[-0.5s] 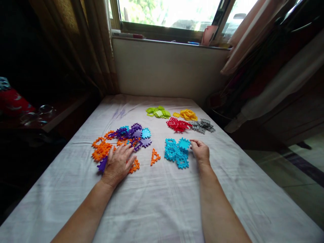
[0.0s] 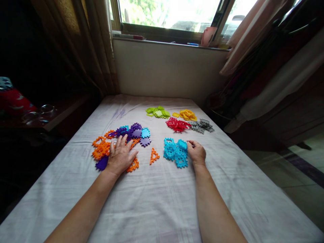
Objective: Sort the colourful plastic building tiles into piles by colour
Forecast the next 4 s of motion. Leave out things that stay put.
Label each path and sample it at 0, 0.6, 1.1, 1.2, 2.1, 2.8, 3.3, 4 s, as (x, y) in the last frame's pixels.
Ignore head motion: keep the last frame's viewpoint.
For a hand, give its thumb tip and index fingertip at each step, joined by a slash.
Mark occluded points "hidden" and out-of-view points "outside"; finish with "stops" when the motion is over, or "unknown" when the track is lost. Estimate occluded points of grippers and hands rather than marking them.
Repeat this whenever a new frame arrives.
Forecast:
blue square frame tile: hidden (133, 143) (135, 144) (144, 146) (153, 150) (179, 147) stops
left hand: (134, 151)/(133, 141) (129, 146)/(131, 144) (133, 148)/(134, 149) (141, 152)/(141, 152) (146, 157)/(145, 143) (152, 161)/(156, 155) (140, 140)/(140, 133) (126, 137)/(125, 138)
right hand: (188, 142)/(186, 143) (188, 143)/(185, 143) (190, 138)/(188, 138) (181, 138)/(179, 136) (158, 146)/(156, 145) (188, 140)/(185, 141) stops

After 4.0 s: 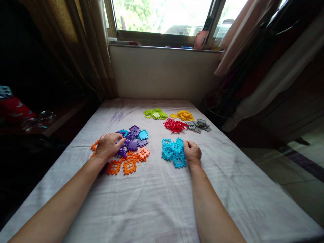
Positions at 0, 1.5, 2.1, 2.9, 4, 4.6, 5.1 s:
blue openwork tile: (123, 133) (167, 140) (167, 141) hidden hidden hidden hidden
solid light blue tile: (143, 135) (143, 135) (143, 135) (143, 135) (169, 137) stops
blue square tile: hidden (141, 142) (153, 141) (168, 139) hidden hidden hidden
left hand: (124, 139)/(123, 140) (171, 142)/(169, 135) (146, 138)/(143, 136) (164, 134)/(164, 135) (173, 141)/(170, 134) (129, 135)/(131, 135) (136, 137)/(131, 137)

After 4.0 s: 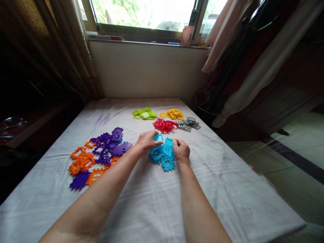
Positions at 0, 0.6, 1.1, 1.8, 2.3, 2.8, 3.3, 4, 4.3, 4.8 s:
small blue tile: hidden (118, 139) (118, 138) (150, 135) hidden hidden hidden hidden hidden hidden
pile of blue tiles: (163, 153) (163, 153) (163, 153) (163, 153) (160, 150) (144, 135) (136, 129) (138, 128) stops
solid purple square tile: (125, 147) (125, 147) (125, 147) (125, 147) (125, 147) (125, 147) (125, 147) (125, 147) (126, 150) (128, 154)
left hand: (163, 143)/(160, 135) (115, 139)/(118, 139) (123, 141)/(118, 142) (149, 139)/(149, 138) (134, 156)/(133, 146) (71, 151)/(73, 148) (73, 152)/(76, 149) (77, 153)/(79, 150) (84, 153)/(87, 150) (93, 155)/(97, 150)
right hand: (174, 139)/(171, 141) (173, 140)/(171, 141) (173, 140)/(172, 142) (174, 140)/(171, 141) (154, 152)/(161, 140) (136, 144)/(142, 132) (134, 127)/(138, 121) (128, 129)/(129, 123) (99, 136)/(104, 129) (108, 154)/(109, 147)

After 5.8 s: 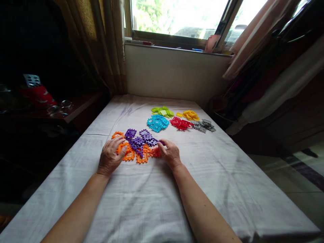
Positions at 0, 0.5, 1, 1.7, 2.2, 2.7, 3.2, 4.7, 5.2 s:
solid purple square tile: (156, 142) (174, 143) (174, 143) (174, 143) hidden hidden hidden hidden hidden
purple lattice tile: hidden hidden hidden (137, 142) (174, 142) stops
purple triangle tile: hidden hidden hidden hidden (136, 156) (136, 156) (142, 149) (174, 140) (174, 140)
left hand: (125, 146)/(126, 140) (111, 142)/(111, 139) (120, 145)/(119, 139) (122, 145)/(122, 138) (119, 144)/(120, 139) (115, 143)/(116, 138) (115, 142)/(117, 138) (114, 164)/(115, 154) (114, 163)/(115, 154)
right hand: (158, 143)/(157, 143) (178, 138)/(177, 140) (154, 146)/(154, 142) (138, 145)/(138, 144) (180, 140)/(178, 139) (137, 169)/(140, 151) (140, 152)/(141, 145) (178, 137)/(176, 137) unknown

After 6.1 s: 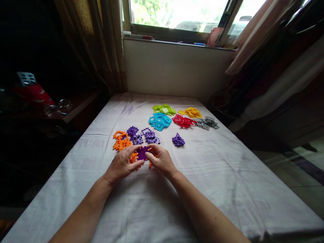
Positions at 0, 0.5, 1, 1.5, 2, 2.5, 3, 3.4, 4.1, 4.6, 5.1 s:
solid dark purple square tile: (143, 153) (192, 142) (187, 146) (187, 147) hidden hidden hidden hidden hidden hidden hidden
purple window tile: hidden (150, 137) (150, 137) (152, 138) (169, 139) (188, 145) (188, 146) (188, 146) (188, 146) hidden hidden
solid purple toothed tile: hidden (155, 142) (155, 142) (155, 142) (155, 142) (155, 142) (155, 142) (156, 143) (164, 139) (189, 143) (188, 144)
orange four-pane tile: (125, 146) (126, 146) (126, 144) (130, 150) (131, 150) stops
left hand: (143, 160)/(142, 147) (120, 146)/(121, 142) (124, 149)/(124, 144) (126, 151)/(126, 147) stops
right hand: (146, 152)/(145, 148) (196, 140)/(195, 138) (191, 141)/(191, 142) (152, 144)/(154, 138) (175, 139)/(173, 142) (196, 144)/(193, 149) (189, 142)/(188, 145) (154, 144)/(157, 140) (168, 140)/(166, 141) (197, 143)/(194, 143) (167, 137)/(166, 135)

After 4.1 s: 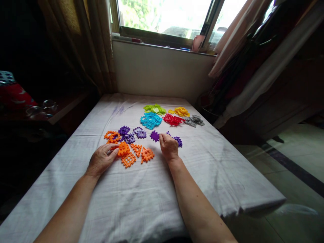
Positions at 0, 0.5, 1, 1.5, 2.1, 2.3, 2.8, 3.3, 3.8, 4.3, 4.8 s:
solid purple toothed tile: (155, 136) (178, 139) (177, 140) (177, 140) hidden hidden hidden hidden hidden hidden hidden
purple openwork tile: (141, 134) (141, 134) (141, 134) (142, 135) (174, 135) (173, 136) stops
purple square frame tile: hidden hidden hidden hidden hidden hidden hidden (114, 143) (114, 143) (113, 142) (118, 130)
orange four-pane tile: (123, 149) (124, 149) (122, 150) (121, 148) (123, 149) (123, 149) (123, 151) (117, 155) stops
left hand: (118, 149)/(119, 147) (118, 149)/(118, 147) (117, 149)/(119, 148) (118, 149)/(119, 148) (118, 149)/(119, 148) (118, 149)/(119, 147) (119, 152)/(120, 150) (108, 146)/(108, 147) (102, 146)/(101, 144) (113, 144)/(109, 144) (116, 132)/(114, 129)
right hand: (159, 137)/(157, 138) (186, 139)/(183, 139) (158, 135)/(157, 133) (142, 139)/(141, 135) (178, 134)/(177, 133) (178, 136)/(176, 134) (166, 138)/(163, 138) (149, 147)/(146, 146) (154, 146)/(151, 147) stops

